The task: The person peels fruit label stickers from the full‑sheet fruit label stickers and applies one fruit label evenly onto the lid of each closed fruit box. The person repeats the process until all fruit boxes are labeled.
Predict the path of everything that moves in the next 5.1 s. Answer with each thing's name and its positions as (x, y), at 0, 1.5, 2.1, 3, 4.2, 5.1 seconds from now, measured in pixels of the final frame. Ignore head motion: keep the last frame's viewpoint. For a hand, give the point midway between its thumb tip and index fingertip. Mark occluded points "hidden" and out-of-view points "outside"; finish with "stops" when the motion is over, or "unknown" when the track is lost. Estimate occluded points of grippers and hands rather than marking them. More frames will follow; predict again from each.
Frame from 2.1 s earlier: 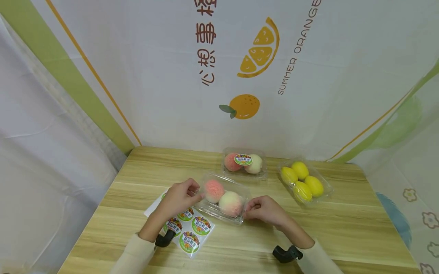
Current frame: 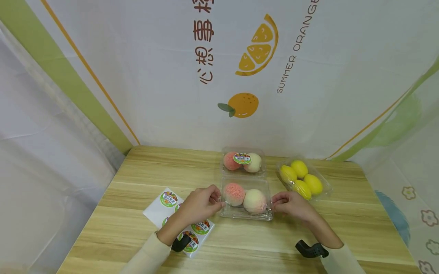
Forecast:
round fruit label sticker: (169, 199) (169, 199) (169, 199) (167, 199) (167, 198) (176, 192)
left hand: (219, 202) (171, 196) (156, 202) (155, 205) (157, 203) (166, 199)

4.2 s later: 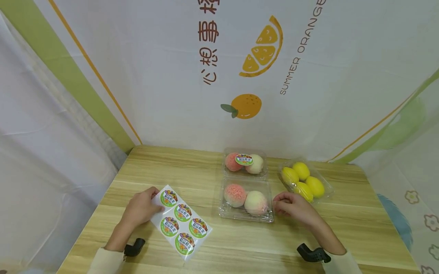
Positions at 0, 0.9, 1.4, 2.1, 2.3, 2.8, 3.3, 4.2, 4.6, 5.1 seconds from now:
white sheet of fruit label stickers: (179, 221) (184, 218) (191, 219) (197, 212) (202, 208) (215, 207) (228, 212) (232, 218) stops
round fruit label sticker: (169, 198) (178, 192) (187, 193) (199, 192) (205, 191) (223, 196) (236, 199) (242, 205) stops
left hand: (158, 203) (168, 199) (177, 199) (187, 198) (194, 197) (211, 201) (224, 205) (234, 205) stops
right hand: (270, 205) (272, 202) (269, 194) (252, 195) (249, 194) (244, 192) (247, 188) (238, 198) stops

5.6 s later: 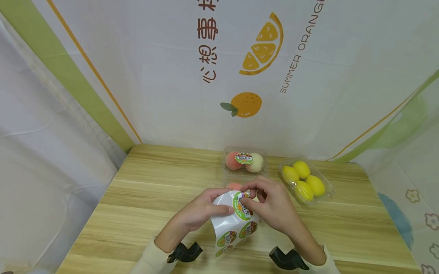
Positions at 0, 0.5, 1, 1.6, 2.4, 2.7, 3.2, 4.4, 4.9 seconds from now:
left hand: (234, 206) (234, 207) (234, 206) (235, 205) (231, 203) (229, 203) (228, 202) stops

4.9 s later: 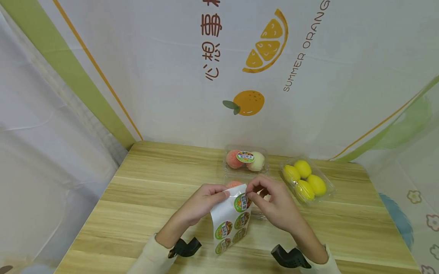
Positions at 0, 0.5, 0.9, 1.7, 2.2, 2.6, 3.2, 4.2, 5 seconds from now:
white sheet of fruit label stickers: (230, 215) (230, 211) (228, 209) (228, 210) (226, 207) (215, 207) (200, 210) (189, 215) (188, 216)
round fruit label sticker: (242, 202) (243, 201) (243, 199) (246, 198) (248, 196) (252, 196) (254, 195) stops
left hand: (227, 199) (226, 199) (225, 198) (224, 197) (219, 197) (204, 196) (185, 193) (164, 195) (158, 193)
right hand: (244, 194) (245, 193) (246, 191) (250, 191) (252, 189) (256, 188) (258, 187) stops

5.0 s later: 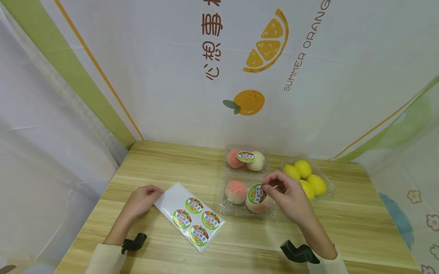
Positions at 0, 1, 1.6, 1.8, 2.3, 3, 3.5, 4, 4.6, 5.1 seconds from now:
white sheet of fruit label stickers: (189, 215) (188, 206) stops
round fruit label sticker: (257, 194) (256, 193) (253, 194) (252, 195) (251, 194) (250, 189) (250, 179) stops
left hand: (159, 192) (193, 179) (235, 185) (242, 187) (244, 190) (243, 186) (240, 177) stops
right hand: (260, 186) (258, 186) (254, 187) (253, 187) (250, 186) (253, 183) (252, 183) (256, 181) stops

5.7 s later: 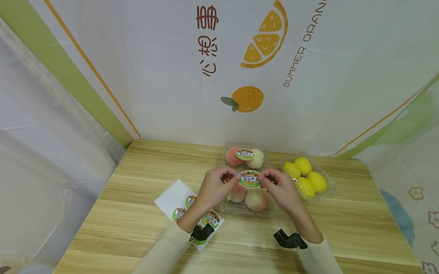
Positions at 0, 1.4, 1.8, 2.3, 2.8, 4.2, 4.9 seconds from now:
round fruit label sticker: (250, 179) (249, 182) (248, 182) (248, 186) (247, 188) stops
left hand: (236, 179) (236, 182) (235, 183) (233, 185) (232, 187) stops
right hand: (255, 179) (256, 180) (256, 182) (254, 185) (253, 186) (252, 188) (252, 189)

